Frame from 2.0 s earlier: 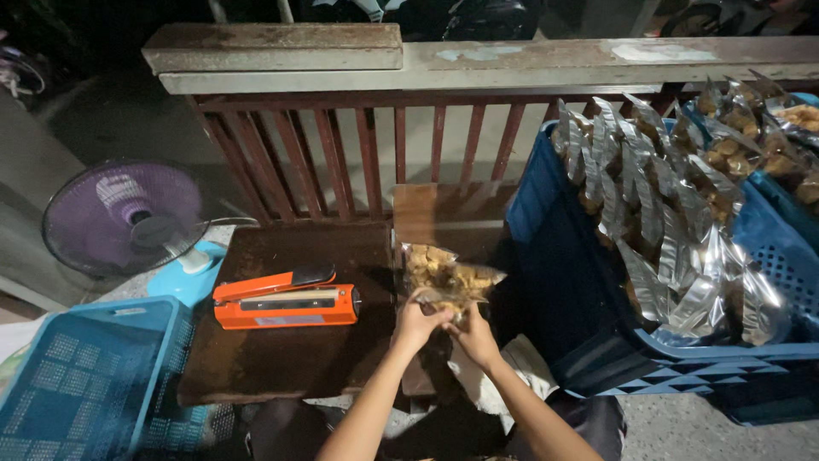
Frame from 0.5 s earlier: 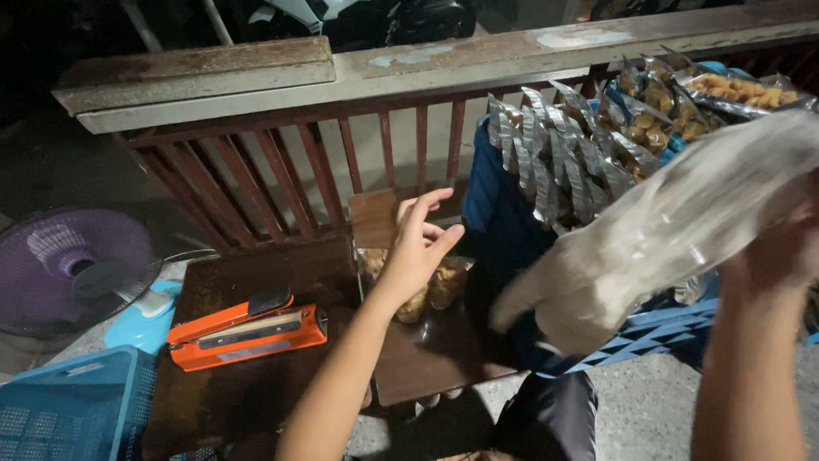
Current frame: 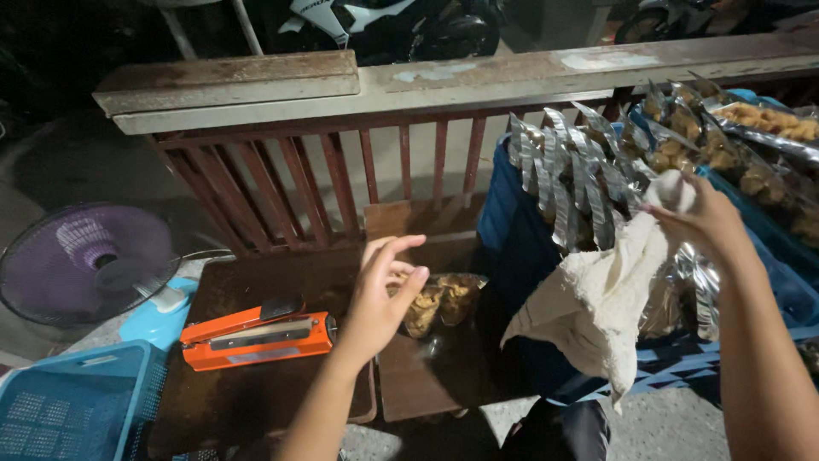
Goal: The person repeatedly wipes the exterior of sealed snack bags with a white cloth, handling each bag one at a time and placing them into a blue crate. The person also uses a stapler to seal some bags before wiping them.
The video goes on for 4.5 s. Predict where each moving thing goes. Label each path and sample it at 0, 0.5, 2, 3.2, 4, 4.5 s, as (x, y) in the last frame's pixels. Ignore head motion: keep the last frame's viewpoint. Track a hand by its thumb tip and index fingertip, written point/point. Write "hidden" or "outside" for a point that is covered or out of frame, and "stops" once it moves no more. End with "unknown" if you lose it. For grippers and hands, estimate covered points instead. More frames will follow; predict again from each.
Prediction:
white cloth: (604, 292) (631, 259) (590, 286) (465, 328) (459, 352) (486, 373)
clear foil snack bag: (421, 311) (421, 311) (391, 343) (418, 341) (403, 371) (418, 384)
left hand: (425, 270)/(422, 239) (397, 273)/(395, 248) (362, 277)/(367, 273) (404, 296)/(407, 291) (431, 303)/(431, 308) (429, 316)/(437, 305)
right hand: (660, 210)/(682, 181) (722, 153)/(731, 144) (524, 345)/(521, 324) (462, 309)/(460, 290) (449, 340)/(455, 304) (464, 333)/(461, 316)

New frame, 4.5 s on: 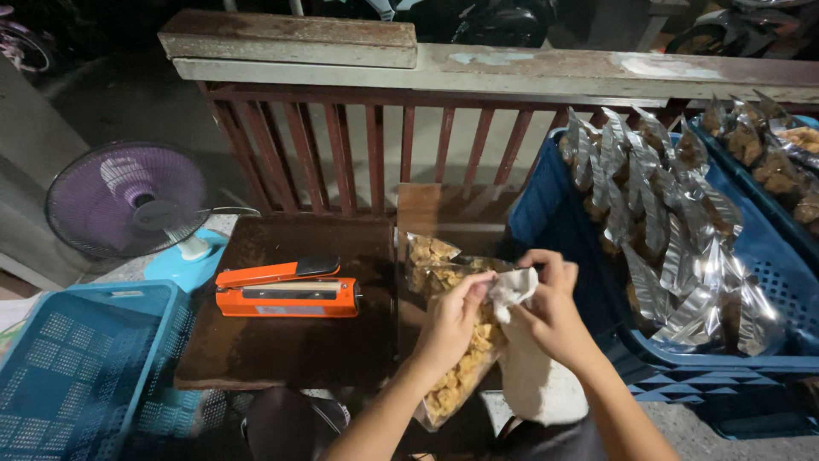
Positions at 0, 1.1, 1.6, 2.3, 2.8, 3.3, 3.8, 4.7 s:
white cloth: (531, 352) (526, 361) (527, 369) (523, 351) (498, 325) (498, 267) (507, 326) (476, 341)
clear foil snack bag: (463, 352) (468, 321) (454, 347) (475, 334) (477, 300) (475, 318) (462, 273) (448, 259)
left hand: (485, 288)/(490, 280) (483, 272)/(495, 273) (475, 281)/(485, 269) (466, 249)/(462, 261) (467, 246)/(453, 240) (448, 291)/(479, 269) (439, 277)/(476, 256) (409, 244)/(418, 236)
right hand: (513, 311)/(513, 294) (521, 311)/(529, 300) (500, 298)/(492, 272) (536, 293)/(531, 279) (503, 312)/(489, 297) (479, 297)/(483, 249) (462, 304)/(495, 254) (506, 307)/(513, 294)

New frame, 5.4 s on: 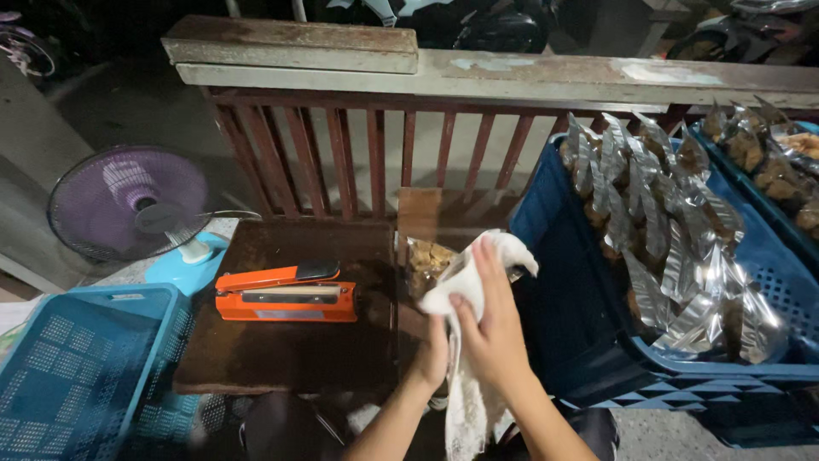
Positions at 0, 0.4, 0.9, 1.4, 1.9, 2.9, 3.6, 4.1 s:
white cloth: (473, 327) (454, 374) (510, 392) (490, 377) (511, 341) (724, 341) (735, 398) outside
clear foil snack bag: (454, 301) (427, 289) (493, 316) (480, 295) (536, 284) stops
clear foil snack bag: hidden hidden hidden hidden hidden hidden (730, 263) outside
left hand: (432, 305)/(467, 285) (399, 283)/(407, 265) (486, 309)/(481, 286) (450, 284)/(440, 282) (499, 278)/(493, 273) (659, 212)/(659, 193) (722, 253)/(742, 227) outside/(803, 122)
right hand: (458, 303)/(475, 254) (461, 357)/(465, 328) (483, 329)/(499, 306) (461, 309)/(479, 288) (535, 296)/(534, 275) outside (756, 226)/(772, 205) outside

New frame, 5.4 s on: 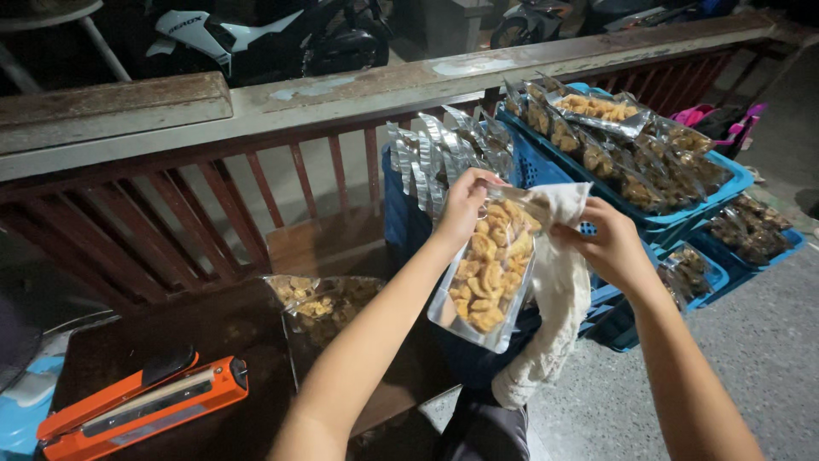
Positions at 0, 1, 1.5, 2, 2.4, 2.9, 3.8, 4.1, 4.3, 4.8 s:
white cloth: (553, 292) (552, 300) (552, 295) (552, 306) (555, 300) (555, 299) (546, 305) (528, 325) (518, 329) (522, 342)
clear foil snack bag: (490, 266) (504, 291) (500, 299) (521, 300) (517, 298) (520, 300) (505, 316) (474, 317) (463, 301) (465, 305)
left hand: (488, 181)/(499, 179) (504, 199)/(497, 195) (501, 205)/(520, 193) (487, 229)/(500, 210) (483, 230)/(496, 206) (489, 219)/(496, 214) (496, 219)/(503, 213) (487, 212)/(494, 209) (461, 210)/(470, 204) (463, 199)/(466, 203)
right hand: (558, 234)/(554, 215) (533, 235)/(532, 214) (543, 226)/(523, 208) (532, 232)/(517, 211) (540, 236)/(515, 209) (544, 242)/(522, 221) (537, 246)/(509, 212) (513, 234)/(516, 220) (523, 247)/(524, 234) (534, 243)/(530, 233)

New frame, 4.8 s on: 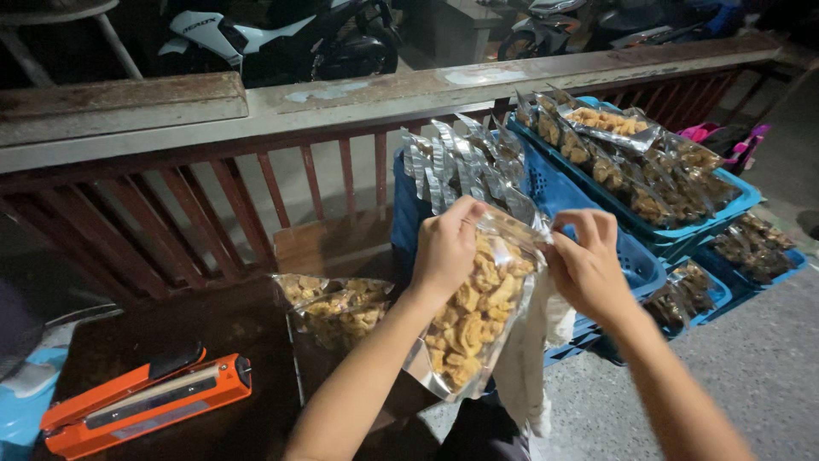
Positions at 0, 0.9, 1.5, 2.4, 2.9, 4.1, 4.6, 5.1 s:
white cloth: (531, 346) (511, 327) (553, 267) (509, 268) (499, 310) (442, 297) (445, 405) (424, 400)
clear foil snack bag: (476, 307) (509, 257) (477, 324) (475, 293) (464, 248) (403, 263) (402, 339) (378, 316)
left hand: (478, 202)/(480, 207) (533, 261)/(494, 204) (496, 273)/(498, 257) (461, 250)/(487, 232) (463, 236)/(463, 220) (397, 268)/(386, 234) (401, 339)/(394, 311) (374, 337)/(361, 346)
right hand: (545, 248)/(541, 239) (555, 260)/(547, 237) (666, 171)/(610, 146) (478, 291)/(494, 242) (460, 331)/(494, 295) (414, 319)/(441, 282) (401, 357)/(410, 326) (370, 328)/(385, 306)

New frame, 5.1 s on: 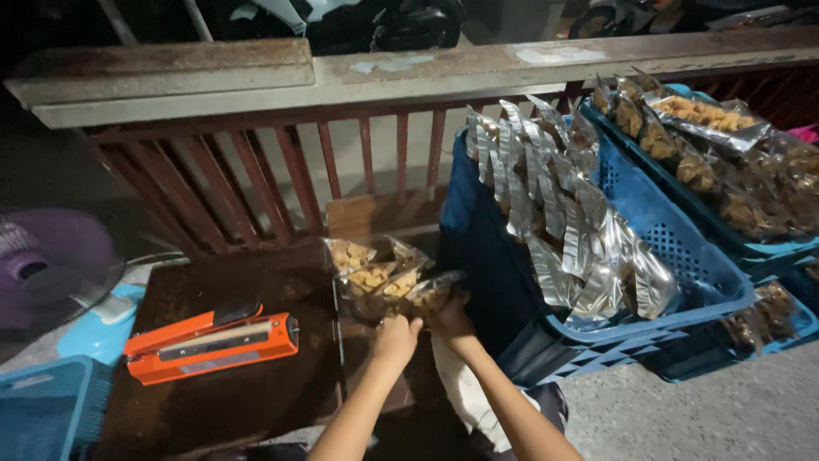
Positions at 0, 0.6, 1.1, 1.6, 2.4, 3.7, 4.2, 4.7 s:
white cloth: (467, 387) (553, 360) (595, 312) (631, 354) (758, 440) (634, 364) (634, 356) (628, 345)
clear foil snack bag: hidden hidden hidden hidden (642, 274) (530, 351) (534, 361) (523, 377)
left hand: (424, 317)/(409, 323) (569, 268)/(558, 252) (695, 242)/(684, 223) (667, 300)/(770, 306) (625, 261)/(666, 241) (579, 260)/(565, 253) (589, 270)/(579, 276) (569, 287)/(563, 285)
right hand: (419, 308)/(437, 288) (539, 353)/(517, 339) (587, 353)/(570, 326) (604, 397)/(583, 368) (746, 387)/(740, 359) (616, 308)/(615, 298) (610, 308)/(627, 287) (586, 329)/(591, 298)

